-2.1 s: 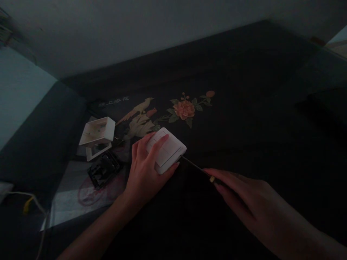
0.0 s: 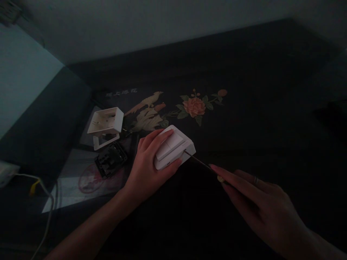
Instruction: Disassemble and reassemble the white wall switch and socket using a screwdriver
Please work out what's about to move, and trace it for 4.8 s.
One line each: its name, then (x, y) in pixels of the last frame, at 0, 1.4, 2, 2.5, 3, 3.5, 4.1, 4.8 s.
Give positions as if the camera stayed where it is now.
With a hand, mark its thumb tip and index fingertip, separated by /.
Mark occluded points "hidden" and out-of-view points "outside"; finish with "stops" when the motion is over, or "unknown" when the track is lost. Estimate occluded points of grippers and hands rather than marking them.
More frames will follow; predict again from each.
white wall switch box: (175, 148) (173, 149) (190, 158) (180, 157) (184, 164) (185, 167) (182, 163) (174, 176)
yellow and black screwdriver: (220, 178) (211, 174) (211, 174) (221, 156) (219, 167) hidden hidden (235, 177)
white switch cover frame: (172, 147) (171, 147) (190, 156) (177, 153) (181, 159) (184, 164) (184, 153) (185, 174)
left hand: (177, 157)/(172, 132) (176, 160)/(172, 133) (192, 177)/(191, 142) (184, 165)/(183, 139) (187, 174)/(187, 144) (188, 180)/(189, 149) (180, 173)/(166, 130) (181, 170)/(173, 135)
right hand: (228, 185)/(210, 166) (219, 183)/(209, 165) (215, 186)/(200, 163) (225, 165)/(214, 148) (214, 168)/(207, 152) (197, 166)/(186, 147) (187, 181)/(192, 151) (187, 192)/(182, 154)

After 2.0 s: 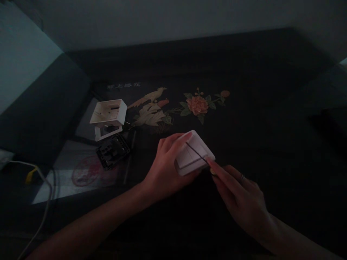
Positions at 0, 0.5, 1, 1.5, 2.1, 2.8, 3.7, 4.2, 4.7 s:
white wall switch box: (193, 154) (185, 153) (189, 159) (190, 162) (188, 157) (180, 169) (186, 171) (188, 167) (190, 164)
yellow and black screwdriver: (213, 170) (222, 154) (219, 164) hidden hidden (235, 173) stops
white switch cover frame: (193, 152) (182, 148) (186, 154) (189, 159) (190, 148) (191, 168) (199, 170) (201, 167) hidden
left hand: (194, 172)/(195, 139) (189, 160)/(188, 136) (192, 168)/(193, 140) (192, 174)/(194, 145) (189, 166)/(173, 126) (191, 162)/(179, 131) (201, 192)/(186, 131) (200, 187)/(188, 144) (202, 188)/(188, 146)
right hand: (216, 181)/(205, 159) (226, 163)/(216, 146) (215, 165)/(209, 150) (203, 161)/(192, 143) (192, 174)/(197, 147) (193, 185)/(188, 149) (187, 201)/(190, 146) (202, 185)/(188, 152) (206, 185)/(187, 152)

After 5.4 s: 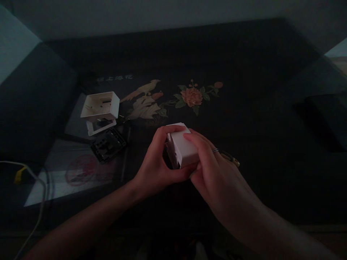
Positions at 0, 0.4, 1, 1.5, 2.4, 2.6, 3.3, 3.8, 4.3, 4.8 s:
white wall switch box: (182, 147) (186, 150) (185, 151) (185, 151) (186, 153) (187, 153) (187, 152) (184, 151) stops
left hand: (197, 167)/(183, 133) (195, 169)/(186, 134) (196, 170)/(185, 127) (193, 171)/(187, 132) (193, 171)/(190, 138) (194, 172)/(190, 137) (194, 172)/(190, 137) (196, 171)/(190, 137) (195, 168)/(186, 137) (192, 165)/(183, 131)
right hand: (195, 170)/(177, 136) (202, 164)/(183, 139) (197, 167)/(185, 133) (198, 166)/(185, 135) (201, 168)/(185, 137) (200, 169)/(186, 139) (202, 167)/(183, 142) (199, 164)/(181, 137) (201, 162)/(186, 134) (194, 168)/(186, 129)

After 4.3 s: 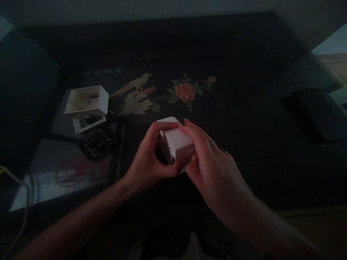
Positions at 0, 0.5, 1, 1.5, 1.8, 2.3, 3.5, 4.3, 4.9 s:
white wall switch box: (177, 143) (176, 144) (156, 135) (197, 134) (195, 140) (193, 143) (192, 145) (185, 152) (181, 152)
white switch cover frame: hidden hidden (168, 130) (197, 123) (180, 138) (179, 143) hidden hidden (167, 149)
left hand: (187, 161)/(178, 130) (185, 158)/(175, 124) (170, 144)/(153, 105) (181, 165)/(169, 112) (198, 176)/(183, 117) (199, 179)/(185, 113) (175, 170)/(196, 127) (172, 182)/(191, 135) (170, 174)/(181, 130)
right hand: (194, 154)/(178, 127) (187, 161)/(178, 122) (163, 178)/(174, 119) (215, 148)/(231, 95) (192, 162)/(205, 106) (179, 163)/(194, 116) (179, 160)/(191, 126) (177, 166)/(182, 137) (174, 166)/(177, 135)

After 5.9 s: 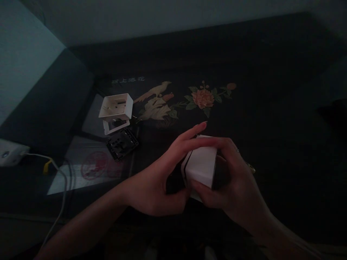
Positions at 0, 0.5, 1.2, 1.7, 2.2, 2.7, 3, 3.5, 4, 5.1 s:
white wall switch box: (201, 166) (210, 170) (210, 171) (206, 171) (197, 154) (196, 155) (197, 157) (195, 156) (209, 143) (215, 141)
white switch cover frame: (185, 166) (196, 163) (195, 168) (191, 167) (183, 153) (182, 156) (182, 159) (180, 160) (182, 148) (150, 101)
left hand: (184, 194)/(222, 144) (202, 196)/(207, 130) (195, 194)/(212, 136) (191, 195)/(209, 134) (194, 184)/(199, 128) (190, 186)/(198, 126) (187, 188)/(200, 131) (189, 184)/(195, 138) (187, 169)/(183, 137) (152, 112)/(163, 97)
right hand: (191, 179)/(199, 147) (199, 168)/(208, 142) (199, 169)/(205, 143) (198, 170)/(203, 143) (190, 182)/(206, 125) (186, 182)/(204, 124) (188, 181)/(204, 123) (188, 180)/(200, 127) (197, 166)/(219, 118) (239, 140)/(203, 129)

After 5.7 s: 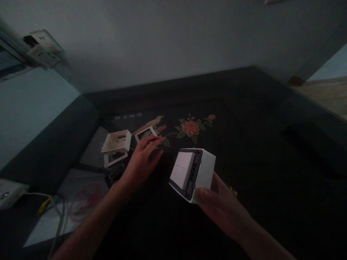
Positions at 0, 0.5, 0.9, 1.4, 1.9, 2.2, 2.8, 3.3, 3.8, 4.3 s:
white wall switch box: (192, 175) (181, 178) (173, 179) (180, 188) (176, 189) stops
yellow and black screwdriver: (233, 191) (233, 191) (233, 191) (233, 191) (207, 174) (210, 167) (218, 180) (216, 183) (218, 189) (216, 187)
left hand: (160, 152)/(164, 140) (176, 192)/(171, 158) (174, 195)/(167, 157) (175, 206)/(178, 166) (168, 208)/(180, 169) (180, 204)/(181, 167) (180, 202)/(183, 168) (181, 201)/(182, 170) (181, 198)/(183, 171) (182, 199)/(182, 171)
right hand: (198, 196)/(189, 153) (176, 198)/(186, 156) (199, 173)/(197, 158) (208, 164)/(209, 174) (210, 183)/(210, 172) (212, 172)/(212, 171) (221, 178)/(215, 175) (232, 186)/(213, 179) (234, 191)/(214, 195) (217, 188)/(214, 187)

